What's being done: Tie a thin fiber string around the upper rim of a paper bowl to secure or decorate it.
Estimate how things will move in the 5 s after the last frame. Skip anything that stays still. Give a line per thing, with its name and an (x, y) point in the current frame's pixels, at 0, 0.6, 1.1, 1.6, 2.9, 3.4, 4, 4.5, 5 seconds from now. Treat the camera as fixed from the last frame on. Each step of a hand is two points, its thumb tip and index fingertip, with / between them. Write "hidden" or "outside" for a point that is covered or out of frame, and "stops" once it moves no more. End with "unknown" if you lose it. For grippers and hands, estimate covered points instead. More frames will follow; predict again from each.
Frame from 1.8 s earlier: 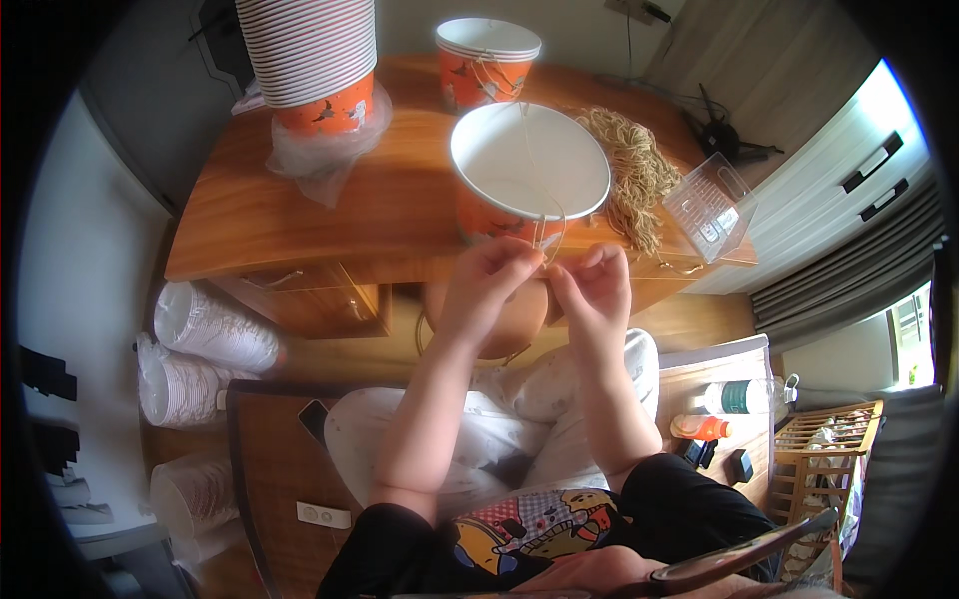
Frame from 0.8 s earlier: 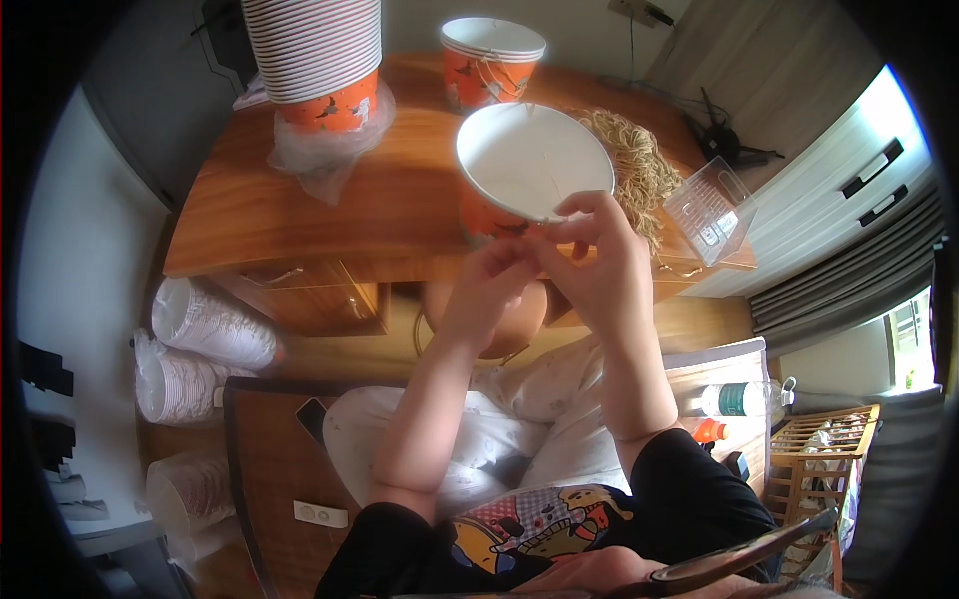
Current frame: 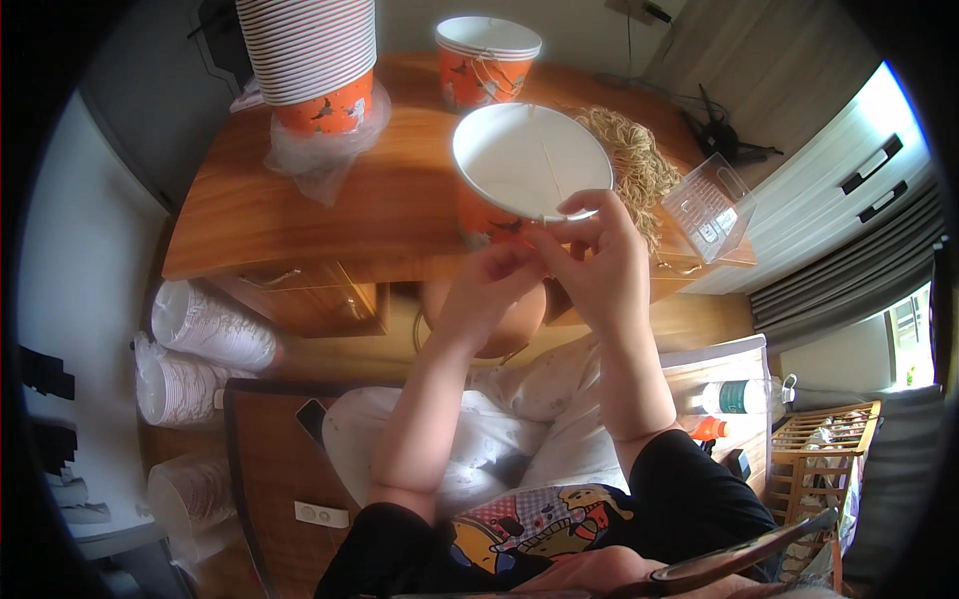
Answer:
thin fiber string: (542, 219) (556, 232) (555, 234) (555, 233) (546, 217) (545, 223) (542, 225) (553, 232) (550, 233)
left hand: (540, 260)/(544, 261) (526, 251)/(526, 262) (526, 247)/(534, 251) (526, 245)/(531, 253) (540, 263)/(534, 250) (545, 264)/(532, 262) (547, 267)/(536, 262) (543, 262)/(547, 266) (534, 252)/(539, 257)
right hand: (539, 235)/(567, 214) (548, 276)/(563, 261) (555, 269)/(593, 257) (555, 268)/(600, 265) (541, 243)/(576, 224) (538, 244)/(570, 214) (540, 244)/(571, 224) (564, 275)/(580, 260) (563, 269)/(598, 260)

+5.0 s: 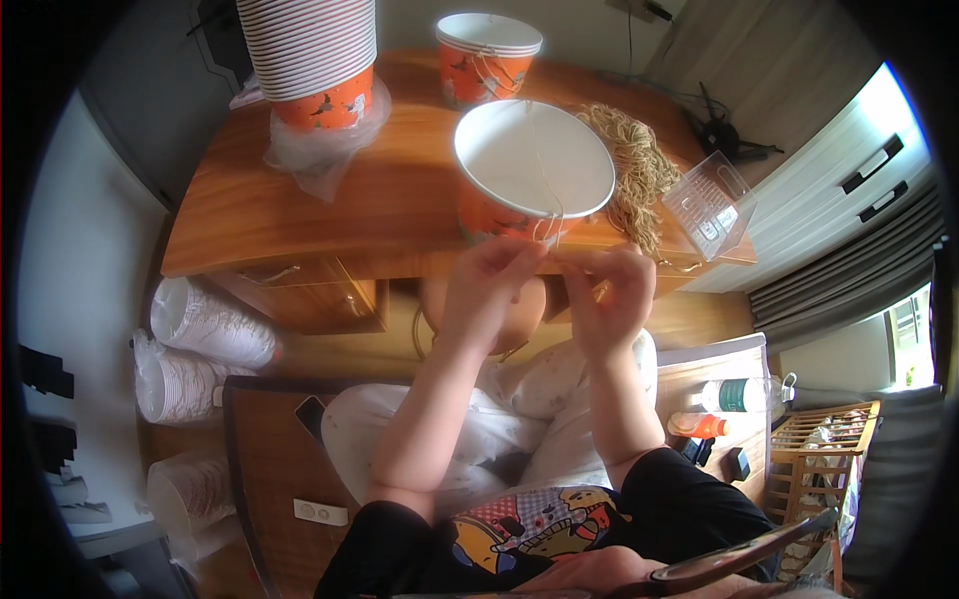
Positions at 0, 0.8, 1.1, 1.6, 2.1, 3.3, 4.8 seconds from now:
thin fiber string: (550, 229) (549, 226) (559, 226) (559, 229) (570, 225) (582, 216) (590, 215)
left hand: (534, 249)/(539, 253) (537, 244)/(541, 255) (527, 245)/(533, 253) (550, 272)/(547, 259) (540, 240)/(543, 243) (532, 252)/(539, 248) (533, 244)/(542, 240)
right hand: (563, 266)/(598, 256) (561, 264)/(599, 258) (558, 264)/(593, 260) (559, 270)/(587, 264) (574, 272)/(584, 269) (559, 277)/(556, 266) (546, 284)/(546, 261)

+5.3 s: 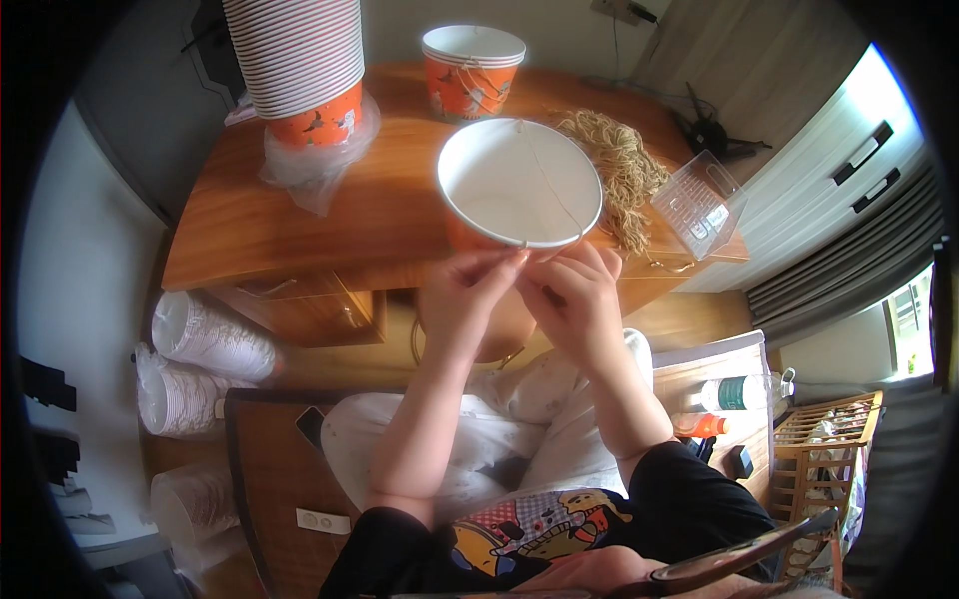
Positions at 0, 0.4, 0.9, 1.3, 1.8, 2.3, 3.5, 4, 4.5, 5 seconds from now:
orange paper bowl: (518, 189) (521, 190) (501, 183) (497, 182) (490, 182) (495, 181) (522, 18) (483, 33) (471, 44) (472, 44)
thin fiber string: (574, 223) (575, 226) (583, 203) (562, 180) (566, 164) hidden (546, 46) hidden hidden hidden
left hand: (516, 254)/(520, 252) (518, 256)/(521, 256) (510, 257)/(511, 248) (509, 257)/(512, 251) (503, 254)/(504, 249) (503, 255)/(503, 252) (434, 224)/(439, 220) (457, 232)/(465, 228) stops
right hand: (526, 282)/(526, 270) (529, 285)/(528, 277) (582, 238)/(582, 220) (578, 188)/(577, 196) (555, 161)/(550, 174) (565, 140)/(552, 149) (567, 42)/(559, 40) (536, 30)/(534, 31) (501, 54)/(494, 44) (501, 61)/(476, 52)

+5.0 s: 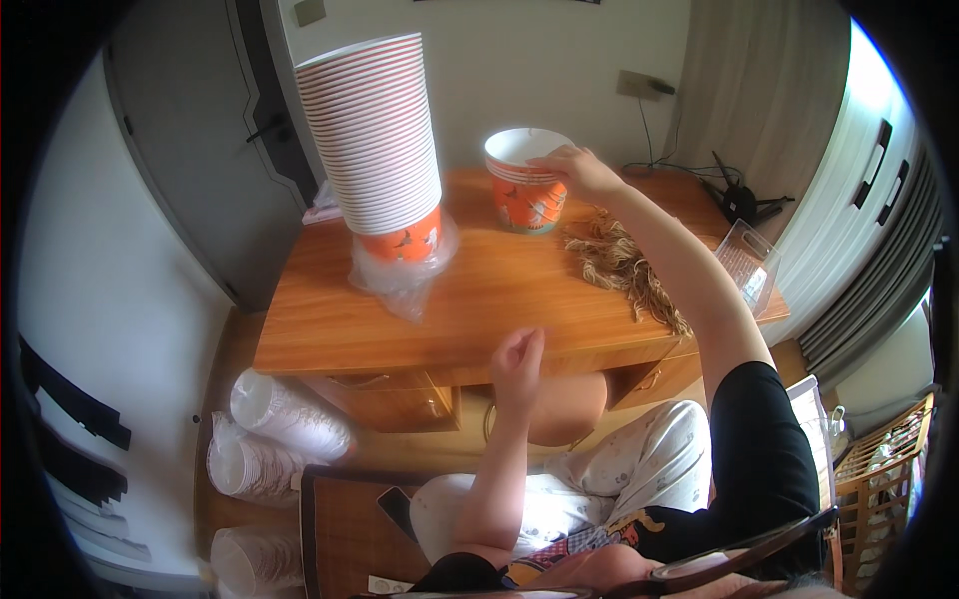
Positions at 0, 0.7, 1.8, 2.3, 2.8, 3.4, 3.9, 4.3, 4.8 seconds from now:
orange paper bowl: (360, 51) (360, 51) (360, 51) (360, 51) (360, 51) (359, 48) outside outside (605, 135)
left hand: (536, 331)/(541, 329) (546, 332)/(554, 329) (542, 332)/(550, 330) (548, 329)/(557, 327) (529, 327)/(541, 323) (504, 325)/(517, 322) (503, 322)/(517, 318) (504, 316)/(515, 312) (512, 321)/(519, 305)
right hand: (554, 171)/(532, 164) (549, 183)/(535, 168) (494, 170)/(526, 136) (511, 107)/(541, 92) (333, 46)/(336, 43) (374, 43)/(353, 32) outside unknown

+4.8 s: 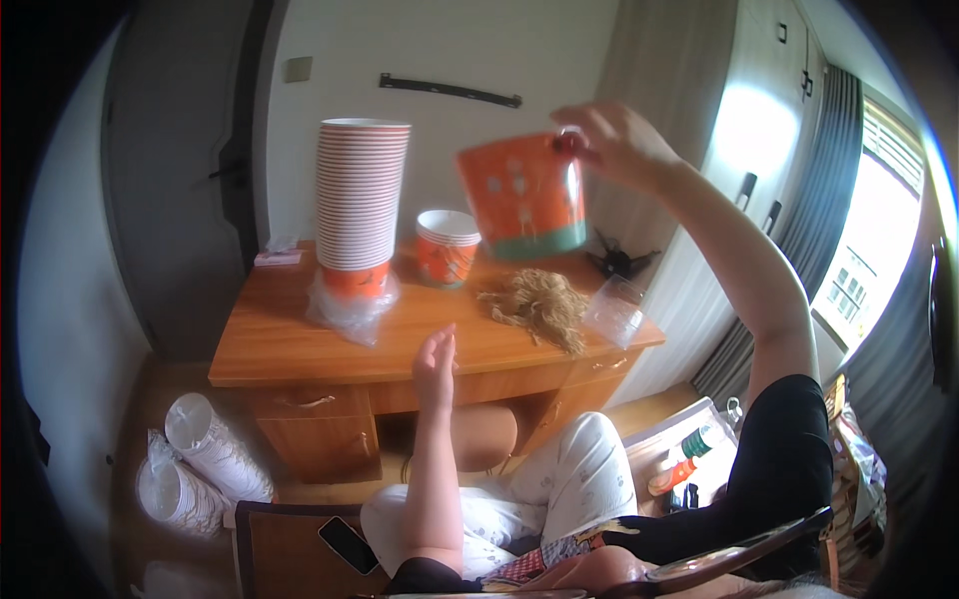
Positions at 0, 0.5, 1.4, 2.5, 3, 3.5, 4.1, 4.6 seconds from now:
orange paper bowl: (523, 196) (508, 312) (491, 326) (501, 320) stops
thin fiber string: hidden hidden hidden (527, 408) (542, 373) (547, 348) (549, 342) (535, 378)
left hand: (447, 335)/(451, 327) (524, 354)/(458, 308) (509, 377)/(459, 332) (535, 392)/(519, 369) (571, 419)/(569, 418) (520, 380)/(527, 389) (520, 382)/(526, 388) (531, 385)/(533, 384)
right hand: (566, 138)/(555, 113) (552, 286)/(545, 275) (555, 359)/(558, 344) (512, 468)/(523, 473) (532, 455)/(533, 445) (539, 378)/(537, 367) (533, 382)/(533, 361) (537, 376)/(548, 358)

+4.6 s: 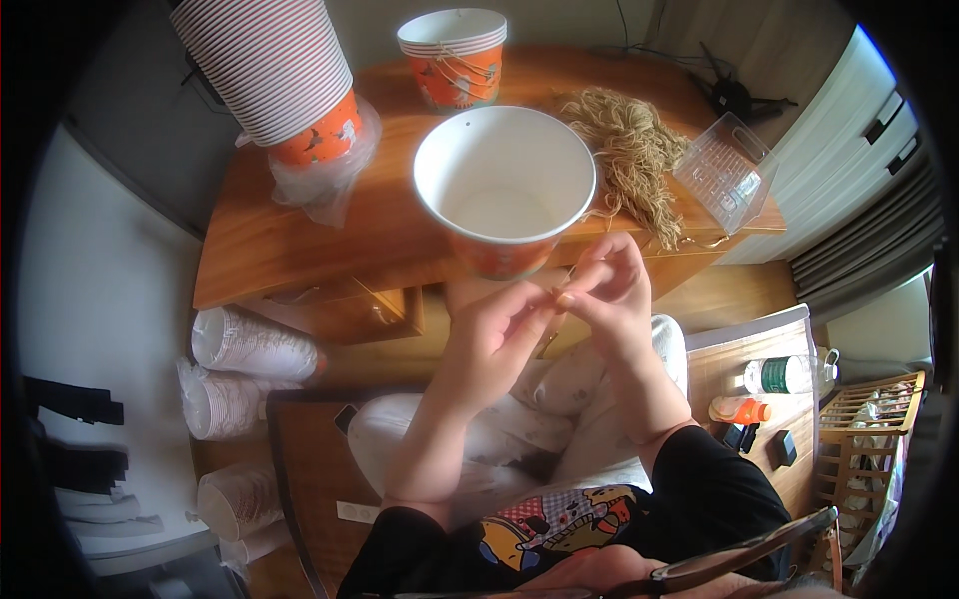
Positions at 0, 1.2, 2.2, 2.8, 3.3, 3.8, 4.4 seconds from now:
orange paper bowl: (503, 189) (472, 193) (466, 193) stops
thin fiber string: (562, 292) (511, 285) (512, 291) (515, 276) (509, 279) (502, 269) (493, 291)
left hand: (550, 309)/(556, 303) (482, 277)/(492, 272) (487, 268)/(490, 267) (462, 262)/(465, 262) (482, 270)/(489, 265) stops
right hand: (564, 291)/(594, 254) (526, 249)/(513, 232) (524, 263)/(486, 242) (542, 282)/(529, 264) (514, 306)/(529, 290) (506, 300)/(509, 282) (503, 342)/(500, 323)

